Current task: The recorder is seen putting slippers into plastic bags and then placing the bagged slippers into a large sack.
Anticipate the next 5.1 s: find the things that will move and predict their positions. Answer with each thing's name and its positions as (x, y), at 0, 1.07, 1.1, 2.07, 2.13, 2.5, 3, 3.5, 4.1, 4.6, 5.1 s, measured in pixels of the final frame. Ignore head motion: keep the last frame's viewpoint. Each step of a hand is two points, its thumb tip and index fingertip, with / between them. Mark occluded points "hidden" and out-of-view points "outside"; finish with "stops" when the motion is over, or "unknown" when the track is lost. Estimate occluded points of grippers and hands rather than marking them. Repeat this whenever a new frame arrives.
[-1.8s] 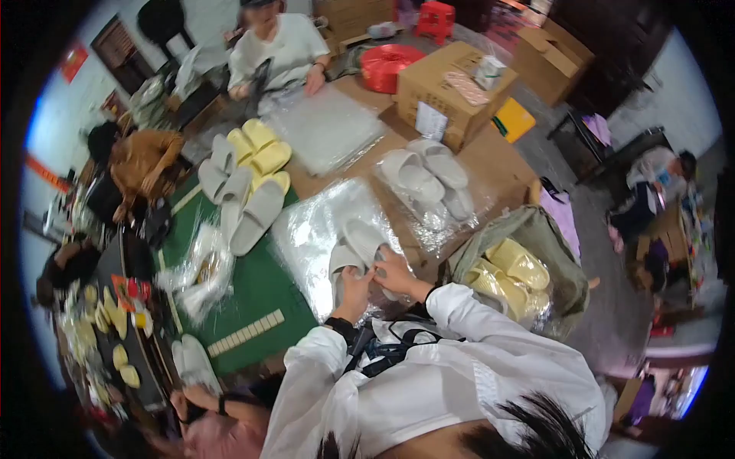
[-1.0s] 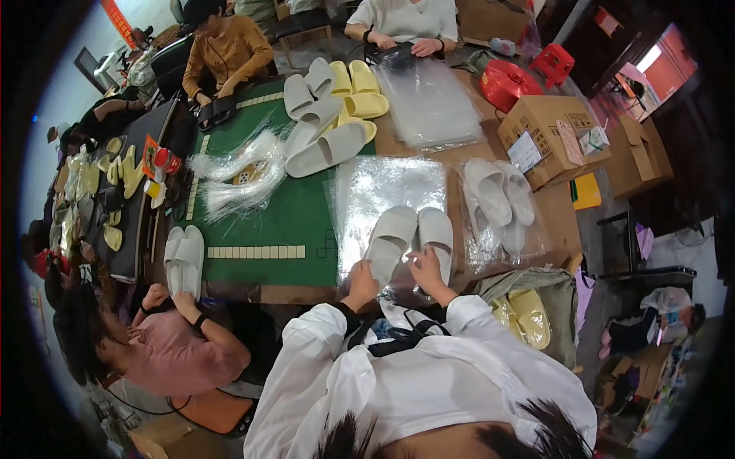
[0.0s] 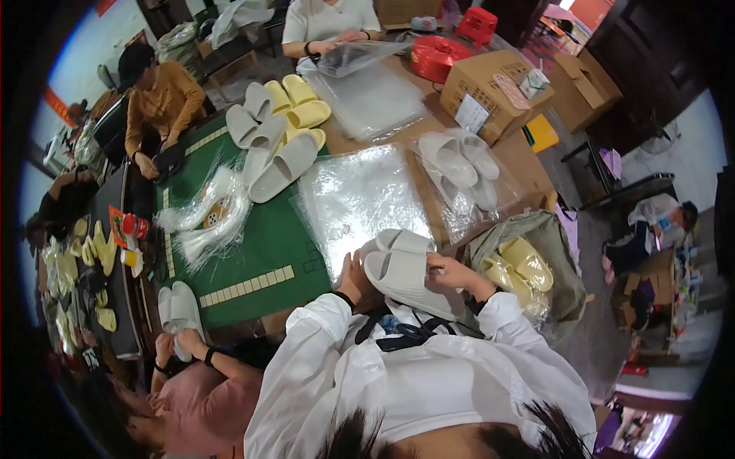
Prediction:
pair of grey slippers: (411, 271) (409, 279) (412, 280) (400, 284) (400, 277) (424, 259) (395, 243) (386, 232) (369, 212) (396, 234) (474, 230)
clear plastic bag: (365, 210) (365, 210) (365, 210) (369, 210) (366, 209) (361, 215) (367, 210) (366, 218) (368, 217) (400, 239) (479, 239)
left hand: (379, 283)/(380, 257) (364, 266)/(363, 257) (365, 268)/(364, 257) (359, 245)/(362, 237) (359, 246)/(362, 236) (390, 259)/(398, 247) (372, 255)/(384, 244) (360, 262)/(345, 235) (370, 254)/(371, 247) (409, 284)/(413, 287) (419, 314)/(425, 305)
right hand: (431, 276)/(420, 263) (430, 283)/(418, 273) (432, 284)/(420, 275) (416, 285)/(407, 280) (418, 279)/(412, 274) (421, 268)/(426, 264) (396, 259)/(403, 245) (385, 245)/(392, 230) (401, 266)/(402, 268) (416, 243)/(408, 241) (487, 282)/(491, 271)

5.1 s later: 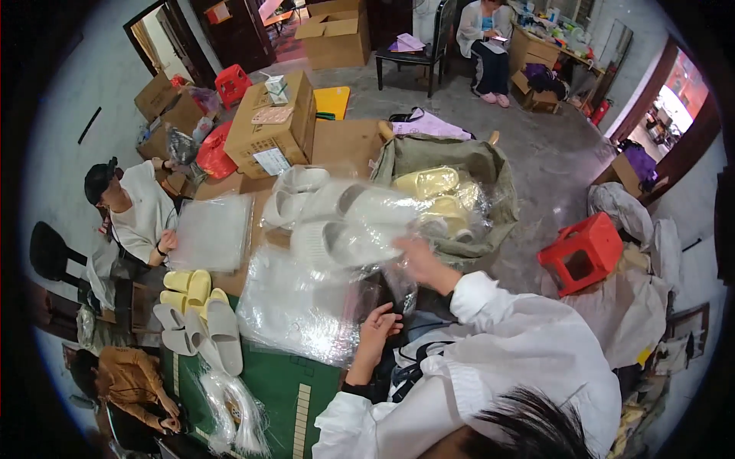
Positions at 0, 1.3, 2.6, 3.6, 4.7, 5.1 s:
pair of grey slippers: (354, 226) (445, 199) stops
clear plastic bag: (358, 229) (454, 201) stops
bundle of bagged grey slippers: (296, 193) (296, 193) (299, 192) (436, 209) (458, 210) (458, 210)
large green sack: (448, 197) (433, 204) (434, 196) (451, 201) stops
left hand: (391, 316)/(390, 305) (402, 247)/(409, 243) (424, 277)/(430, 270) (424, 241)/(425, 240) (411, 222)/(412, 219) (408, 236)/(411, 233)
right hand: (397, 245)/(394, 233) (481, 199)/(478, 201) (322, 213)/(321, 210) (438, 260)/(428, 254) (535, 193)/(532, 200) (532, 198)/(534, 203)

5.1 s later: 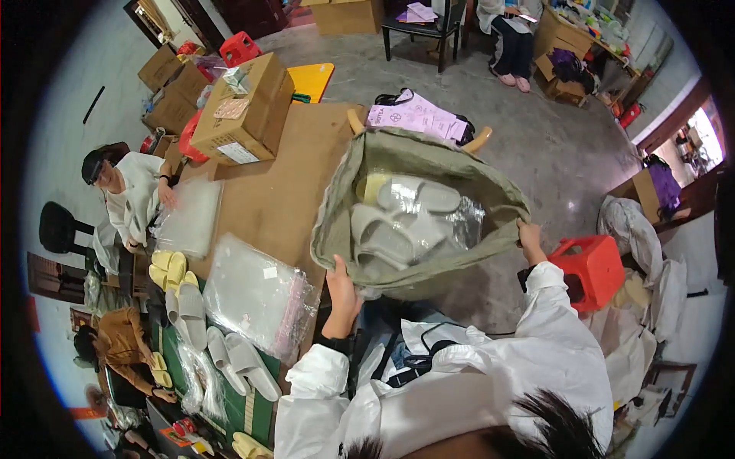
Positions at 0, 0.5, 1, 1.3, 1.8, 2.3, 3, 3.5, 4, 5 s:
bundle of bagged grey slippers: (388, 241) (386, 254) (386, 262) (398, 263) stops
pair of grey slippers: (241, 363) (241, 363) (241, 363) (241, 363) (241, 363) (241, 363) (241, 363) (250, 351) (239, 340) (265, 281)
left hand: (338, 255)/(348, 249) (356, 261)/(361, 257) (353, 262)/(357, 259) (350, 265)/(358, 261) (349, 278)/(350, 273) (365, 293)/(367, 285) (290, 352)/(286, 351) (255, 355)/(238, 348) (247, 351)/(235, 346) (295, 337)/(290, 325)
right hand: (519, 215)/(522, 220) (385, 257)/(391, 238) (384, 255)/(387, 238) (479, 190)/(490, 170) (495, 176)/(500, 176) (490, 172)/(509, 157) (313, 354)/(303, 349) (306, 358)/(296, 347) (293, 353)/(282, 337) (273, 293)/(263, 278)

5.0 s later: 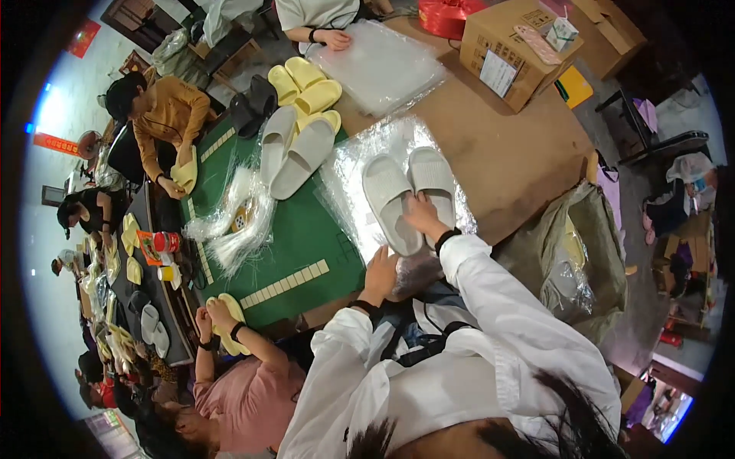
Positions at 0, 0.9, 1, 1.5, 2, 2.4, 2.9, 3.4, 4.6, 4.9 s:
pair of grey slippers: (410, 197) (431, 279) (432, 279) (434, 281) (432, 274) (433, 242) (445, 232) (408, 149) (577, 333) (581, 327)
clear plastic bag: (390, 201) (391, 191) (390, 191) (398, 190) (391, 189) (392, 192) (393, 195) (418, 152) (583, 334) (587, 329)
left hand: (390, 269)/(395, 254) (381, 242)/(383, 233) (379, 237)/(378, 235) (389, 245)/(390, 231) (377, 227)/(380, 216) (383, 214)/(383, 196) (406, 222)/(415, 201) (369, 228)/(337, 190) (610, 303)/(612, 315) (607, 298)/(606, 309)
right hand: (407, 214)/(408, 192) (452, 276)/(443, 273) (453, 280)/(446, 277) (456, 280)/(457, 279) (455, 274)/(448, 271) (446, 242)/(443, 238) (436, 242)/(439, 234) (405, 197)/(420, 175) (571, 344)/(581, 328) (560, 346)/(563, 349)

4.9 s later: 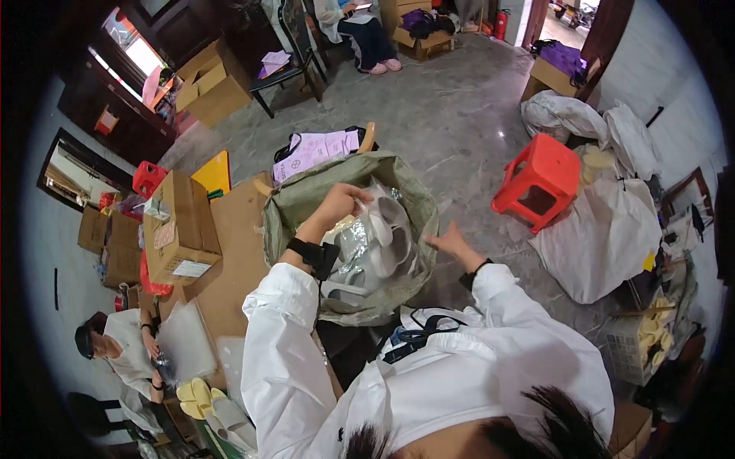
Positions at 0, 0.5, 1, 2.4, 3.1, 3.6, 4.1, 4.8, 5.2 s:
large green sack: (350, 238) (356, 235) (353, 240) (357, 211) stops
pair of yellow slippers: hidden hidden hidden (287, 441) (271, 367) (270, 369) (276, 393) (300, 401) (309, 395)
clear plastic bag: (233, 365) (233, 365) (233, 365) (233, 365) (233, 365) (233, 365) (220, 438) (211, 452) (217, 446)
left hand: (353, 203)/(370, 199) (362, 204)/(362, 193) (348, 295)/(337, 280) (305, 433)/(291, 435) (309, 384)/(303, 382) (325, 391)/(317, 379) (314, 399)/(304, 397) (298, 411)/(297, 410) (307, 404)/(308, 404)
right hand: (434, 232)/(443, 224) (445, 222)/(444, 225) (430, 221)/(439, 217) (314, 397)/(312, 391) (289, 336)/(284, 328) (290, 368)/(289, 366) (286, 370)/(281, 374) (313, 379)/(312, 384) (318, 370)/(313, 378)

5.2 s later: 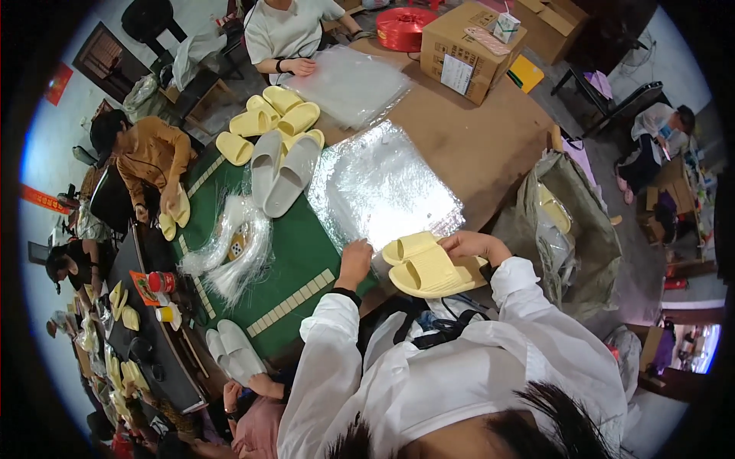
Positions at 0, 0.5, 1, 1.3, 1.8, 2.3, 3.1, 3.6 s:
pair of yellow slippers: (432, 265) (428, 263) (423, 239) (429, 236) (433, 222) (425, 216) (421, 233) (418, 217)
left hand: (371, 249)/(369, 250) (360, 224)/(359, 222) (359, 216)/(359, 207) (363, 221)/(364, 209) (379, 229)/(382, 212) (401, 234)/(408, 215) (388, 230)/(390, 214) (400, 233)/(408, 213)
right hand: (450, 259)/(433, 255) (446, 255)/(431, 253) (440, 238)/(425, 235) (433, 233)/(428, 229) (434, 226)/(431, 224) (429, 236)/(425, 224) (421, 239)/(419, 230) (422, 231)/(420, 221)

